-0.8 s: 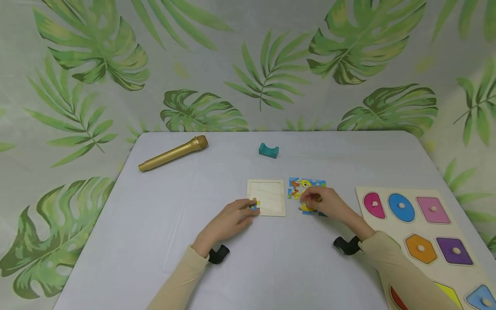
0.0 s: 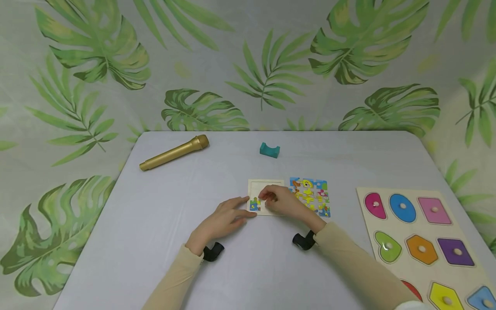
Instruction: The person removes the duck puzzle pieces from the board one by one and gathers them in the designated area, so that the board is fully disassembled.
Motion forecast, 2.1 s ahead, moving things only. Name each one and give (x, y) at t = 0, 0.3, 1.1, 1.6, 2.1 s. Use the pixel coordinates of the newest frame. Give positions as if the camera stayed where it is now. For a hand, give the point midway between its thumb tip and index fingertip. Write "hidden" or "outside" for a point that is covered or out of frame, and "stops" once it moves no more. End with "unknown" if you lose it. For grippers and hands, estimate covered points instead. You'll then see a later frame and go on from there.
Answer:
blue and green corner puzzle piece: (255, 205) (255, 205) (258, 204) (283, 201) hidden
right hand: (268, 201) (263, 202) (263, 198) (287, 195) unknown

